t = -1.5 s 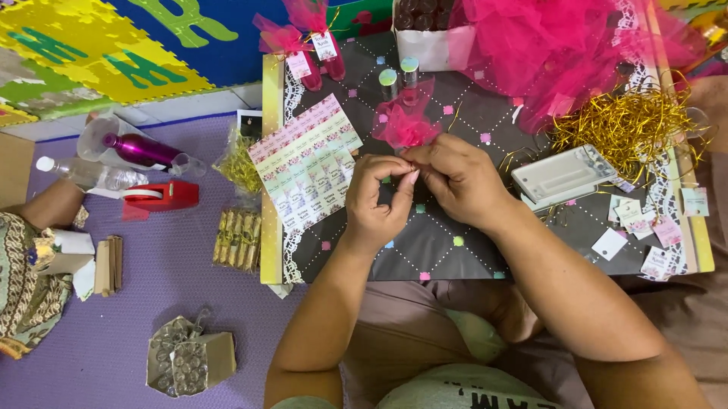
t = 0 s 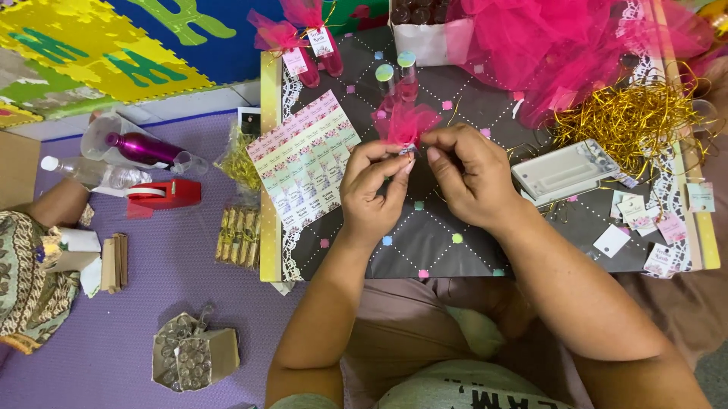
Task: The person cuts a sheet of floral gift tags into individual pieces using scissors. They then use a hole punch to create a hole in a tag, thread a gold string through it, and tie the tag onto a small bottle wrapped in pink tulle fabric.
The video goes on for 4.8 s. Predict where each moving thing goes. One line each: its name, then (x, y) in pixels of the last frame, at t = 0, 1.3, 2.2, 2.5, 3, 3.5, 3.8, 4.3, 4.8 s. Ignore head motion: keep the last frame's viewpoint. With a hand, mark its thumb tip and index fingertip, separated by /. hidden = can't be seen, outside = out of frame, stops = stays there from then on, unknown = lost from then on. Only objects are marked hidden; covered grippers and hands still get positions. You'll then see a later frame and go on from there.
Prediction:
floral gift tag: (407, 150) (408, 165) hidden hidden hidden hidden hidden hidden hidden
left hand: (413, 161)/(416, 156) (403, 155)/(409, 152) (400, 156)/(404, 158) (398, 154)/(402, 161) (401, 154)/(404, 158) (399, 155)/(402, 162) (398, 154)/(398, 167) (397, 156)/(397, 170) (390, 157)/(393, 175)
right hand: (433, 149)/(424, 140) (439, 145)/(439, 129) (414, 155)/(416, 156) (418, 152)/(420, 154) (416, 153)/(418, 156) (417, 152)/(419, 155) (416, 153)/(417, 158) (410, 155)/(413, 157) (401, 164)/(395, 161)

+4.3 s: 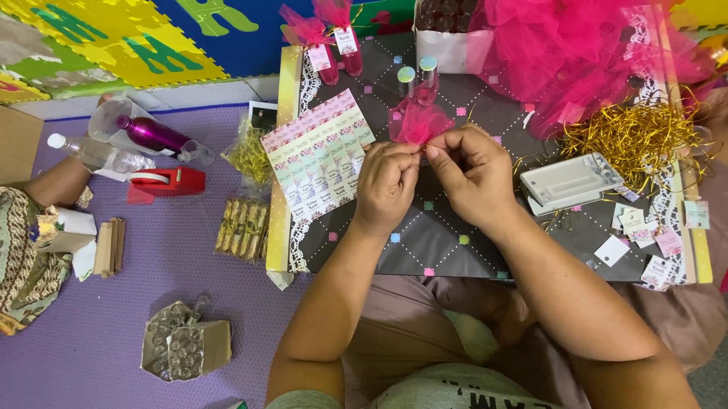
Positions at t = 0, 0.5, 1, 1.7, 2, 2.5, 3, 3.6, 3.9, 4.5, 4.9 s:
left hand: (417, 150)/(416, 162) (410, 150)/(412, 167) (413, 146)/(407, 168) (417, 147)/(407, 169) (416, 147)/(408, 168) (415, 146)/(409, 168) (417, 150)/(411, 168) (416, 152)/(428, 142) stops
right hand: (428, 150)/(431, 152) (421, 157)/(416, 154) (428, 159)/(421, 164) (431, 157)/(427, 161) (433, 157)/(424, 156) (437, 154)/(426, 151) (437, 152)/(429, 153) stops

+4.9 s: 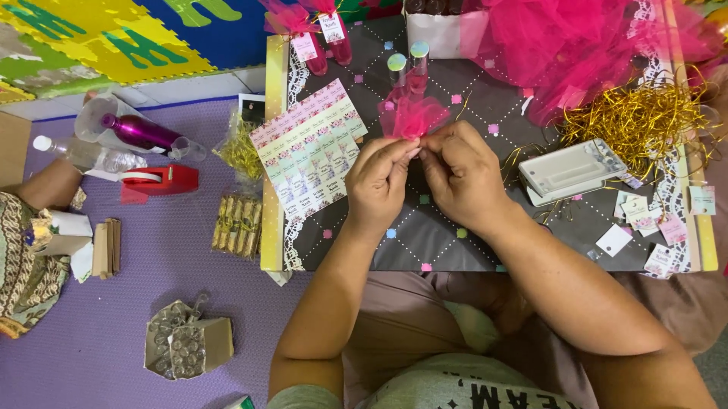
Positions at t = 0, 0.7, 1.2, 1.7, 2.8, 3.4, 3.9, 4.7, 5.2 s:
right hand: (423, 149)/(421, 151) (428, 142)/(428, 145) (428, 140)/(418, 139) (428, 135)/(425, 135) (425, 141)/(426, 144) (431, 138)/(423, 135) (428, 139)/(425, 143) (424, 148)/(428, 146) (430, 143)/(429, 139)

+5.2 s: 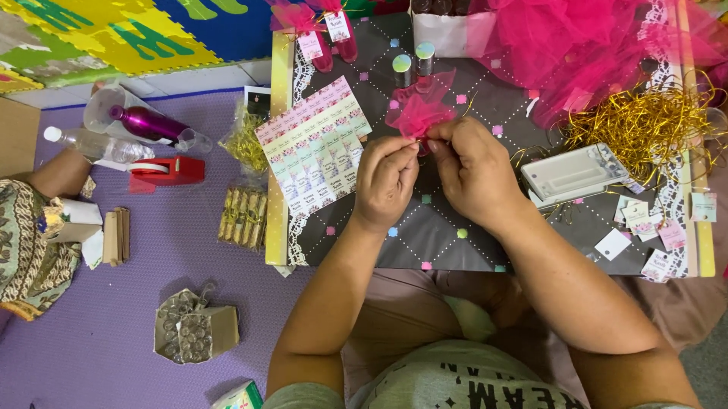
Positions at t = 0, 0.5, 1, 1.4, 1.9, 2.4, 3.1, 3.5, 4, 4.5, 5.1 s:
left hand: (414, 147)/(418, 147) (416, 148)/(421, 146) (417, 149)/(422, 147) (412, 148)/(417, 143) (411, 146)/(416, 140) (409, 144)/(413, 140) (409, 143)/(411, 140) (409, 142)/(411, 139) (403, 141)/(405, 139) (397, 139)/(401, 137) (390, 137)/(394, 141)
right hand: (432, 138)/(430, 135) (428, 139)/(427, 144) (427, 139)/(431, 146) (430, 141)/(433, 144) (431, 138)/(430, 145) (433, 137)/(432, 144) (438, 138)/(434, 140) (443, 132)/(439, 136) (446, 130)/(444, 141) (451, 131)/(443, 144) (458, 124)/(446, 136)

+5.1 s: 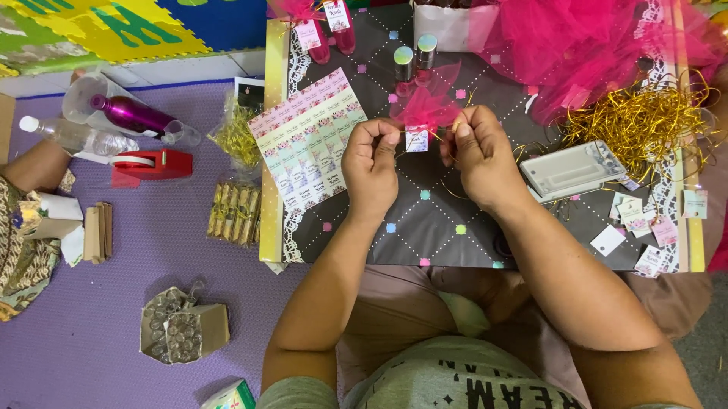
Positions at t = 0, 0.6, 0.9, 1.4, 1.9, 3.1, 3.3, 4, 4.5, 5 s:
left hand: (392, 131)/(396, 135) (393, 131)/(396, 135) (393, 130)/(394, 129) (395, 132)/(394, 118) (406, 131)/(401, 116) (399, 128)/(404, 123) (397, 126)/(403, 126) (393, 121)/(399, 136) (389, 120)/(397, 134) (416, 137)/(386, 111)
right hand: (461, 119)/(449, 131) (465, 119)/(454, 130) (469, 122)/(461, 114) (455, 127)/(463, 113) (463, 129)/(461, 116) (442, 129)/(446, 132) (440, 124)/(448, 129) (450, 116)/(454, 138) (448, 118)/(451, 133) (443, 122)/(445, 129)

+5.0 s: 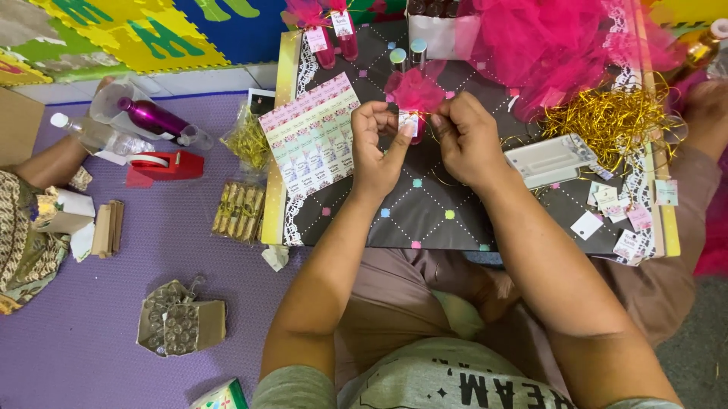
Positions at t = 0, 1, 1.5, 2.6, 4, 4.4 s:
left hand: (412, 126)/(386, 105) (386, 125)/(381, 106) (430, 143)/(411, 108) (392, 125)/(385, 108) (387, 117)/(392, 124) (385, 116)/(393, 130)
right hand: (434, 113)/(436, 120) (452, 98)/(446, 97) (439, 119)/(440, 104) (431, 114)/(433, 109) (434, 106)/(438, 117) (437, 105)/(441, 120)

